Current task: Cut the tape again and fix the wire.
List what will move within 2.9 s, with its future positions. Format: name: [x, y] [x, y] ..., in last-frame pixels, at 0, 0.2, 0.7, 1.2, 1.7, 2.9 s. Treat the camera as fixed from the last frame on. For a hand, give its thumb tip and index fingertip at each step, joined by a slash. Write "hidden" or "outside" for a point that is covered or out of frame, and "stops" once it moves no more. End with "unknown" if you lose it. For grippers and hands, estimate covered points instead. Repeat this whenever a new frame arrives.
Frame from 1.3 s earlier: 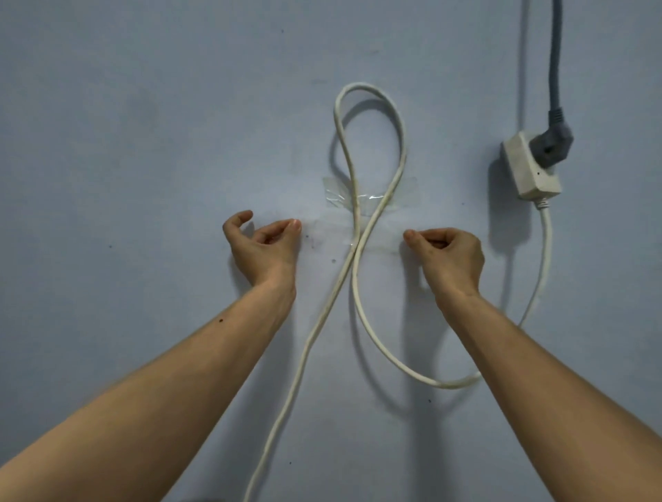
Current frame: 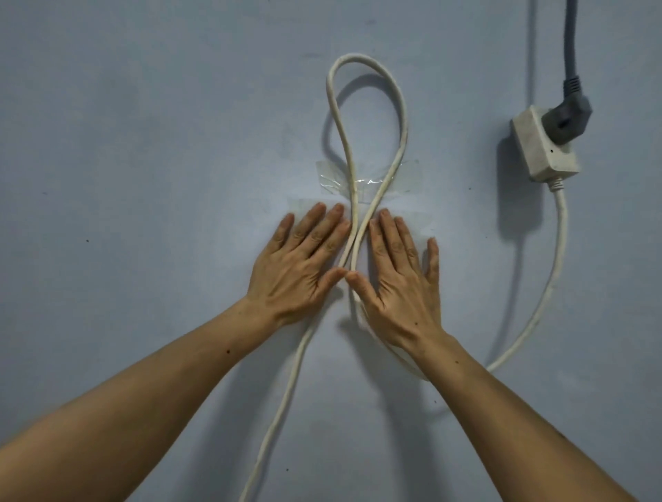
left hand: [344, 264]/[340, 217] [329, 258]/[314, 202] [353, 218]/[338, 159] [339, 272]/[339, 213] [342, 233]/[339, 173] [326, 267]/[327, 204]
right hand: [350, 269]/[377, 218] [384, 273]/[418, 224] [382, 214]/[402, 167] [375, 269]/[388, 222] [384, 218]/[401, 171] [391, 271]/[405, 222]

